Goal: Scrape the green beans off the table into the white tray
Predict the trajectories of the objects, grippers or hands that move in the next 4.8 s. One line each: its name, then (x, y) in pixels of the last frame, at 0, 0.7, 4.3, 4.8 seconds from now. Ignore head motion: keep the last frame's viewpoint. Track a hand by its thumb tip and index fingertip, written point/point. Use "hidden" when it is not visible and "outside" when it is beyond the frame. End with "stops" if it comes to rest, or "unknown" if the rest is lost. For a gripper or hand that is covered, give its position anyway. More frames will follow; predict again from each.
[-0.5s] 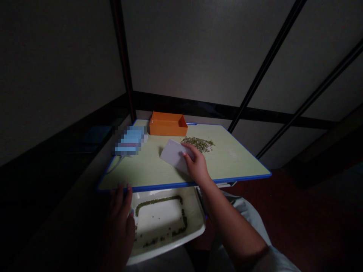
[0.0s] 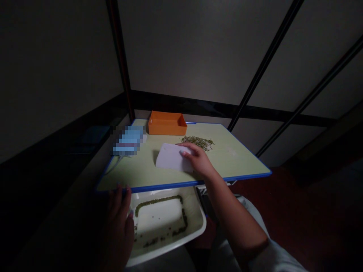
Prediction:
white plastic scraper: (172, 157) (141, 184) (227, 154) (228, 149)
right hand: (182, 153)/(177, 147) (144, 204)/(136, 188) (239, 161)/(229, 148) (237, 153)/(234, 144)

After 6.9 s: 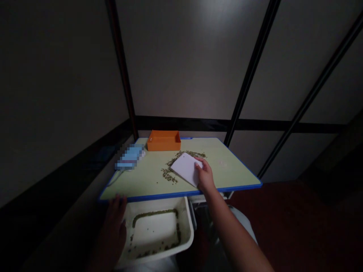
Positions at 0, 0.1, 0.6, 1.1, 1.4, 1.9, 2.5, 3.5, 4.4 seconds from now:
white plastic scraper: (185, 168) (186, 169) (186, 170) (187, 170) (190, 170) (192, 172) (192, 175) stops
left hand: (123, 222)/(124, 199) (122, 222)/(124, 199) (121, 226)/(128, 198) (117, 229)/(127, 200) (127, 224)/(129, 199) (123, 227)/(130, 200) (132, 227)/(130, 203) (132, 228)/(131, 205) (130, 231)/(125, 210)
right hand: (195, 164)/(194, 160) (196, 164)/(195, 160) (196, 164)/(195, 160) (197, 165)/(196, 161) (198, 165)/(198, 160) (200, 166)/(199, 162) (199, 168)/(199, 164) (199, 168)/(201, 164) (200, 168)/(202, 165)

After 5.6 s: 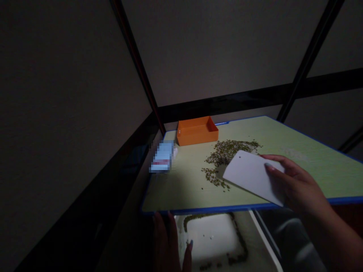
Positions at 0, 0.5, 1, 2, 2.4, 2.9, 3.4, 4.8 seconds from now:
white plastic scraper: (253, 175) (253, 175) (253, 175) (245, 169) (244, 168) (246, 170) (249, 175) (256, 172)
left hand: (181, 240)/(171, 218) (180, 239)/(171, 218) (180, 239)/(171, 218) (186, 228)/(175, 206) (187, 224)/(175, 201) (186, 224)/(175, 203) (185, 225)/(176, 207) (189, 227)/(175, 200)
right hand: (264, 165)/(262, 158) (264, 166)/(263, 159) (263, 165)/(262, 158) (261, 161)/(258, 153) (258, 159)/(255, 151) (257, 161)/(251, 153) (260, 165)/(251, 157) (265, 162)/(258, 155)

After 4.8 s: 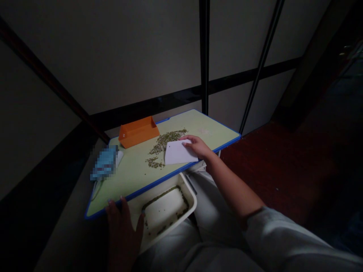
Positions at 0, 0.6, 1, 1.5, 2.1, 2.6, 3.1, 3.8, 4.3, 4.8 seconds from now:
white plastic scraper: (180, 153) (178, 153) (177, 154) (177, 154) (175, 156) (174, 157) (172, 161) (170, 164) stops
right hand: (182, 144)/(179, 141) (181, 145)/(178, 141) (180, 146)/(178, 142) (180, 147)/(178, 143) (178, 149)/(176, 145) (178, 151)/(175, 146) (176, 153)/(173, 149) (174, 156)/(171, 152) stops

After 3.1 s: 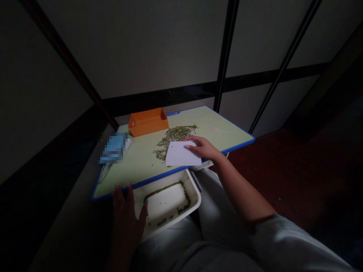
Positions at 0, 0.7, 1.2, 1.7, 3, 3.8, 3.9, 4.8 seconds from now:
white plastic scraper: (181, 154) (179, 157) (179, 158) (179, 158) (175, 154) (166, 159) (166, 159) (163, 158)
right hand: (186, 147)/(183, 142) (184, 149)/(180, 145) (184, 151)/(180, 146) (184, 151)/(179, 146) (181, 147)/(178, 142) (171, 150)/(167, 144) (171, 150)/(167, 145) (168, 150)/(163, 144)

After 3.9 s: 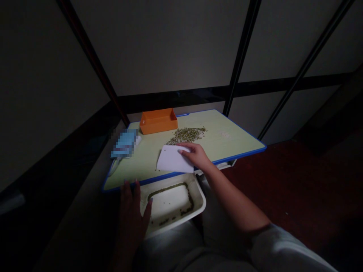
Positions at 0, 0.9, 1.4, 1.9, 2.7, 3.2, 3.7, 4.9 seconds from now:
white plastic scraper: (174, 159) (171, 158) (160, 157) (161, 162) (165, 156) (163, 162) (169, 155) (195, 148)
right hand: (179, 151)/(175, 145) (177, 150)/(173, 144) (164, 150)/(159, 145) (165, 153)/(159, 149) (169, 149)/(164, 143) (167, 152)/(161, 148) (175, 146)/(172, 139) (205, 142)/(202, 137)

